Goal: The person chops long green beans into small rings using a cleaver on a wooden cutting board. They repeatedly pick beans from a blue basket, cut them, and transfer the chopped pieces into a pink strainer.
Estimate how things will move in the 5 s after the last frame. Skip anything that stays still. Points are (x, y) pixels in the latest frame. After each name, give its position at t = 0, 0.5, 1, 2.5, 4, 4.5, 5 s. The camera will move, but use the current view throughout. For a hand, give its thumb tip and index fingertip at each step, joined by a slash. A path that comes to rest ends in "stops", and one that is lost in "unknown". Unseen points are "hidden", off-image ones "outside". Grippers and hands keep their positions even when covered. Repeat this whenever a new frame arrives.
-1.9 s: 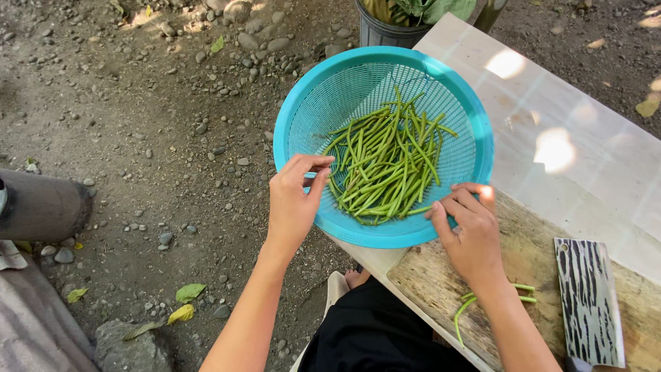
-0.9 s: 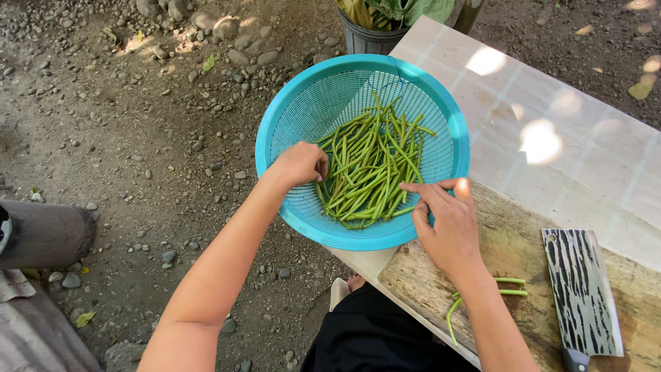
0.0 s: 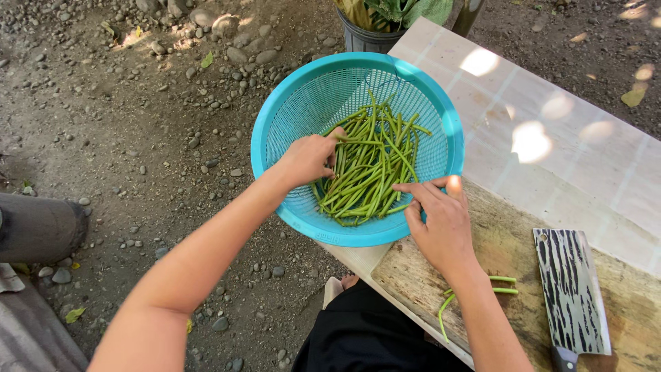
small bunch of long green beans: (450, 298) (450, 298) (450, 298) (480, 282) (478, 284) (480, 284) (487, 282)
left hand: (333, 172)/(337, 145) (335, 145)/(336, 137) (348, 168)/(349, 156) (488, 267)/(501, 259) (483, 288)/(506, 276) (480, 293)/(509, 280) (493, 296)/(508, 280)
right hand: (413, 204)/(398, 187) (413, 205)/(398, 188) (410, 206)/(398, 190) (531, 294)/(533, 287) (534, 301)/(532, 290) (533, 301)/(533, 291) (529, 299)/(536, 289)

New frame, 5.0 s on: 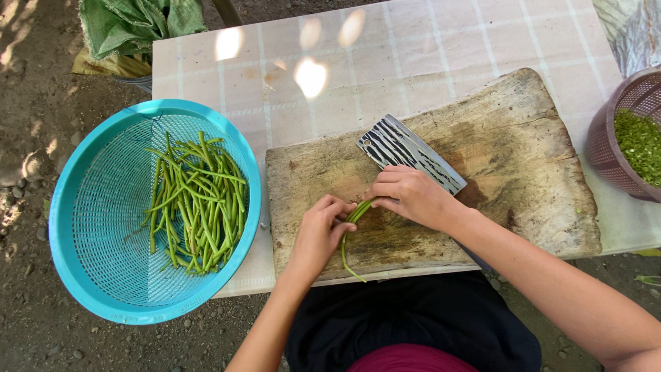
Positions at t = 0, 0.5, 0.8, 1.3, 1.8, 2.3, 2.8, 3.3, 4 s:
cleaver with black-patterned blade: (421, 162) (421, 162) (421, 162) (410, 171) (400, 171) (376, 194) (371, 190) (372, 194) (366, 193)
small bunch of long green beans: (354, 215) (359, 209) (363, 205) (359, 203) (353, 207) stops
left hand: (354, 228)/(354, 207) (365, 215)/(356, 203) (363, 215)/(355, 206) (358, 210)/(349, 203) (355, 215)/(348, 199) stops
right hand: (376, 207)/(374, 196) (375, 206)/(367, 195) (379, 205)/(372, 190) (417, 218)/(428, 171) (426, 207)/(420, 174) (405, 235)/(373, 177) (402, 232)/(370, 175) (405, 238)/(371, 181) (395, 237)/(366, 183)

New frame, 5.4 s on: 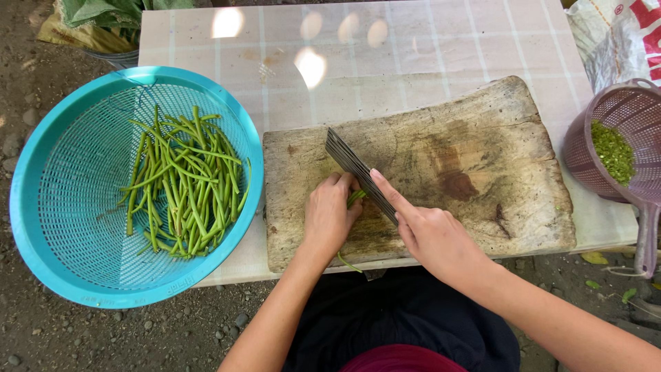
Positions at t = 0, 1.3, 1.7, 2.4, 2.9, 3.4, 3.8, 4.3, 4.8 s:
cleaver with black-patterned blade: (368, 183) (397, 183) (382, 177) (374, 174) (372, 172) (365, 181) (399, 170) (434, 161) (410, 158)
small bunch of long green beans: (354, 197) (375, 204) (375, 204) (375, 204) (374, 204) (369, 215) (374, 207) (345, 205) (341, 209)
left hand: (355, 205)/(352, 189) (382, 207)/(369, 187) (382, 207)/(369, 185) (380, 208)/(369, 186) (380, 209)/(368, 188) (375, 208)/(371, 195) (378, 215)/(375, 206) (351, 205)/(343, 192) (348, 209)/(339, 194)
right hand: (398, 221)/(379, 163) (428, 226)/(406, 164) (423, 227)/(397, 168) (416, 225)/(388, 170) (412, 222)/(385, 167) (415, 239)/(381, 189) (422, 214)/(418, 154) (446, 206)/(451, 146) (420, 201)/(428, 140)

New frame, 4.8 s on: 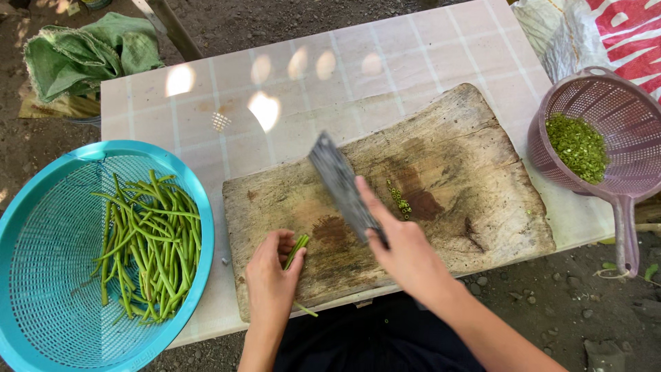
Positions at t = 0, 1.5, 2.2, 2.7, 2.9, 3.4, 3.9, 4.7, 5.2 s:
cleaver with black-patterned blade: (349, 194) (304, 221) (288, 221) (289, 222) (295, 223) (282, 222) stops
small bunch of long green beans: (294, 252) (302, 237) (300, 238) (300, 239) (299, 240) (297, 241) (297, 242) stops
left hand: (301, 252)/(290, 238) (310, 237)/(292, 214) (308, 237)/(288, 215) (308, 238)/(287, 219) (308, 239)/(287, 218) (307, 239)/(285, 220) (307, 240)/(285, 219) (306, 242)/(285, 219) (302, 250)/(285, 240)
right hand: (367, 235)/(363, 175) (344, 256)/(308, 205) (333, 259)/(295, 212) (333, 261)/(297, 212) (337, 263)/(303, 214) (326, 261)/(291, 212) stops

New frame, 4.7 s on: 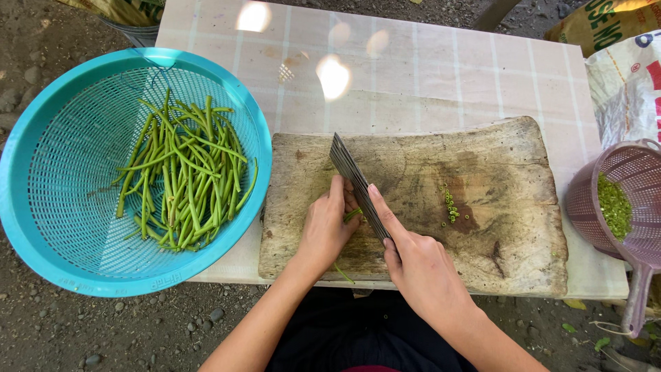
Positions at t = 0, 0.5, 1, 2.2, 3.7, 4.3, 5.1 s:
cleaver with black-patterned blade: (362, 191) (361, 188) (398, 183) (403, 198) (388, 193) stops
small bunch of long green beans: (350, 216) (348, 216) (350, 217) (373, 213) (369, 213) stops
left hand: (358, 217)/(348, 188) (354, 223)/(343, 208) (350, 222)/(342, 212) (375, 221)/(369, 208) stops
right hand: (386, 244)/(377, 182) (387, 244)/(377, 183) (412, 235)/(415, 176) (424, 245)/(421, 183) (410, 248)/(407, 186) stops

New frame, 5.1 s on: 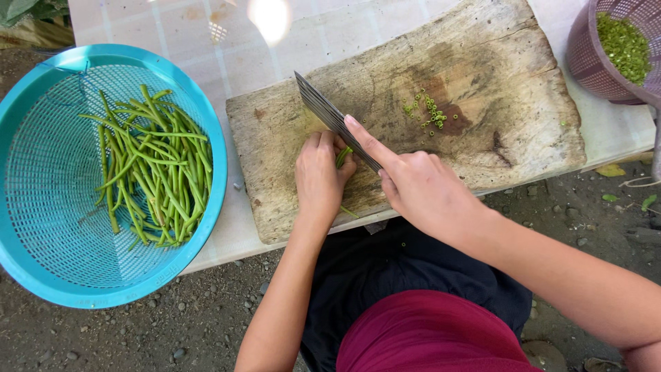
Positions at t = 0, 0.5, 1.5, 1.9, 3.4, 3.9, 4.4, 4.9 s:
cleaver with black-patterned blade: (340, 126) (327, 120) (347, 122) (343, 121) (342, 124) (338, 126) (330, 129) (327, 128)
small bunch of long green beans: (342, 157) (343, 153) (340, 144) (339, 142) (338, 146) (338, 150) stops
left hand: (348, 159)/(338, 148) (345, 157)/(332, 149) (344, 151)/(327, 149) (345, 149)/(326, 147) (337, 161)/(331, 156) stops
right hand: (383, 175)/(353, 111) (379, 179)/(350, 121) (384, 168)/(356, 101) (382, 168)/(354, 101) (383, 169)/(354, 107) (382, 174)/(350, 111) (376, 171)/(341, 110) (374, 174)/(338, 116)

